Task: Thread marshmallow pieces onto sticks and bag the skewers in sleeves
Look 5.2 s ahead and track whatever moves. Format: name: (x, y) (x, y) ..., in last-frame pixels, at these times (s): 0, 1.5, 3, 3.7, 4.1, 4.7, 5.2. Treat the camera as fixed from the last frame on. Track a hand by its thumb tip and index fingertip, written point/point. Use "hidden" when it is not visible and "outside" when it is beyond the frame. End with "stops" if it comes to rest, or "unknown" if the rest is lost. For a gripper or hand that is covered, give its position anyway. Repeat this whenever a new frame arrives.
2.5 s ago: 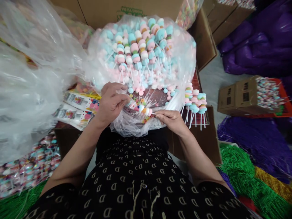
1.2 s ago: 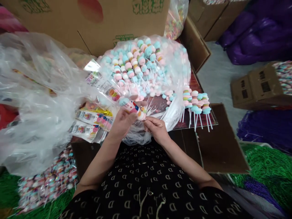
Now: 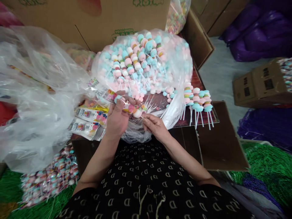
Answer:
pastel marshmallow skewer: (128, 106) (128, 98) (125, 98) (140, 108) (113, 107) (68, 108) (70, 106)
printed clear plastic sleeve: (114, 97) (125, 95) (124, 95) (140, 107) (114, 106) (66, 106) (69, 104)
left hand: (122, 96)/(124, 94) (141, 112)/(141, 112) (138, 107)/(137, 116) (137, 116)/(136, 115) (113, 116)/(112, 122) (75, 111)/(81, 120) (76, 111)/(85, 119)
right hand: (144, 119)/(139, 120) (143, 118)/(138, 121) (139, 119)/(139, 125) (130, 110)/(133, 105) (107, 112)/(110, 110) (109, 108)/(110, 110) (110, 107)/(110, 107)

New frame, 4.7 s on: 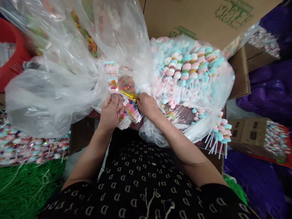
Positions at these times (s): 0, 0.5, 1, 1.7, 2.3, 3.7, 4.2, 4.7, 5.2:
pastel marshmallow skewer: (113, 82) (119, 83) (141, 90) (161, 93) (167, 95) (181, 108) (177, 102) (179, 105) (172, 92)
printed clear plastic sleeve: (112, 79) (119, 79) (142, 88) (161, 91) (168, 93) (182, 106) (178, 100) (181, 103) (173, 90)
gold twist tie: (133, 97) (141, 100) (151, 103) (164, 107) (167, 110) (171, 121) (169, 116) (172, 117) (186, 114)
left hand: (117, 89)/(119, 102) (123, 91)/(124, 103) (146, 101)/(143, 107) (168, 107)/(159, 115) (166, 106)/(159, 118) (173, 117)/(164, 131) (170, 107)/(164, 124) (174, 112)/(165, 124) (165, 99)/(164, 116)
right hand: (138, 99)/(136, 100) (144, 99)/(143, 99) (156, 100)/(155, 103) (168, 107)/(165, 108) (170, 110)/(164, 111) (175, 123)/(166, 118) (171, 113)/(168, 118) (176, 117)/(172, 121) (193, 116)/(185, 118)

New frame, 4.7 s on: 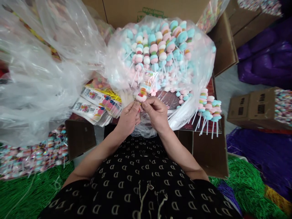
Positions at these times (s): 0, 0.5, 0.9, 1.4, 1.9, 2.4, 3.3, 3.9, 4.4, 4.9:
pastel marshmallow skewer: (145, 90) (131, 78) (143, 85) (144, 87) (146, 90) (159, 104) (150, 90) (153, 92) (148, 88) (147, 88)
printed clear plastic sleeve: (146, 88) (131, 76) (143, 82) (145, 84) (147, 87) (162, 102) (151, 88) (154, 90) (149, 86) (148, 86)
gold twist tie: (141, 105) (152, 98) (139, 102) (140, 102) (141, 105) (145, 112) (144, 104) stops
left hand: (140, 99)/(138, 113) (128, 87)/(131, 105) (141, 101)/(137, 107) (138, 96)/(133, 111) (137, 97)/(139, 114) (151, 112)/(141, 126) (147, 103)/(142, 113) (144, 104)/(144, 108) (142, 105)/(140, 108) (146, 101)/(141, 106)
right hand: (142, 103)/(143, 108) (156, 99)/(154, 103) (143, 101)/(144, 105) (142, 103)/(142, 106) (143, 103)/(143, 107) (148, 119)/(140, 117) (143, 102)/(147, 108) (147, 101)/(149, 109) (144, 101)/(145, 107) (144, 100)/(146, 107)

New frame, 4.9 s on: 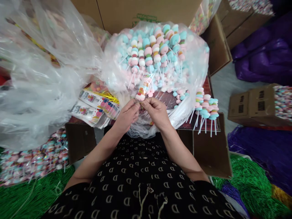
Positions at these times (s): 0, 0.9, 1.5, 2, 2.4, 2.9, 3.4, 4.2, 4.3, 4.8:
pastel marshmallow skewer: (143, 89) (144, 89) (146, 88) (145, 87) (146, 84) (144, 86) (144, 85) (136, 102) (141, 99) (137, 89)
printed clear plastic sleeve: (144, 87) (145, 87) (147, 86) (146, 85) (147, 82) (145, 83) (145, 83) (136, 102) (141, 99) (137, 87)
gold twist tie: (141, 103) (145, 103) (144, 103) (145, 100) (146, 99) (145, 99) (140, 98) (149, 97) (155, 90) (138, 109)
left hand: (143, 102)/(138, 107) (142, 103)/(137, 110) (139, 104)/(139, 106) (141, 101)/(140, 104) (140, 99)/(139, 102) (138, 101)/(138, 102) (138, 101)/(140, 100) (114, 102)/(141, 116) (126, 111)/(144, 119) (130, 78)/(142, 91)
right hand: (140, 101)/(143, 107) (141, 104)/(143, 105) (144, 105)/(144, 107) (146, 104)/(145, 105) (145, 103)/(145, 98) (142, 100)/(138, 100) (143, 100)/(137, 102) (154, 94)/(149, 98) (162, 87)/(156, 91) (144, 105)/(138, 108)

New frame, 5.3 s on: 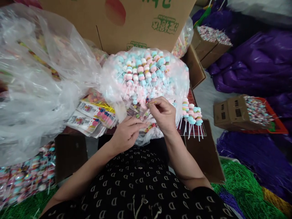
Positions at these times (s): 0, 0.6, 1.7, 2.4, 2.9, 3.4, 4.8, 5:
pastel marshmallow skewer: (138, 114) (146, 125) hidden hidden hidden hidden hidden hidden
printed clear plastic sleeve: (137, 113) (146, 125) hidden hidden hidden hidden hidden hidden
printed clear plastic sleeve: hidden hidden (95, 113) (123, 113) (140, 115) (143, 114) (151, 119) (153, 119)
left hand: (140, 128)/(149, 128) (146, 131)/(153, 134) (94, 110)/(94, 108) (122, 114)/(121, 116) (138, 120)/(136, 118) (138, 116)/(132, 122) (149, 115)/(141, 123) (150, 116)/(142, 122)
right hand: (149, 103)/(147, 106) (147, 110)/(149, 113) (208, 124)/(211, 120) (125, 116)/(125, 113) (145, 112)/(149, 117) (149, 115)/(150, 116) (159, 115)/(157, 123) (165, 115)/(162, 128)

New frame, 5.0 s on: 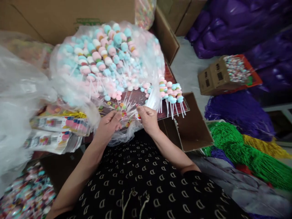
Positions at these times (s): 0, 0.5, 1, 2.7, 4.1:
printed clear plastic sleeve: (128, 114) (133, 114) (125, 111) (115, 117) (100, 104)
pastel marshmallow skewer: hidden (167, 88) (164, 89) (142, 118) (126, 111)
left hand: (124, 111)/(119, 120) (129, 109)/(121, 119) (117, 101)/(112, 116) (114, 113)/(109, 117) (43, 93)/(93, 86)
right hand: (138, 106)/(142, 119) (147, 106)/(146, 116) (159, 107)/(158, 108) (164, 118)/(161, 118) (144, 121)/(143, 124)

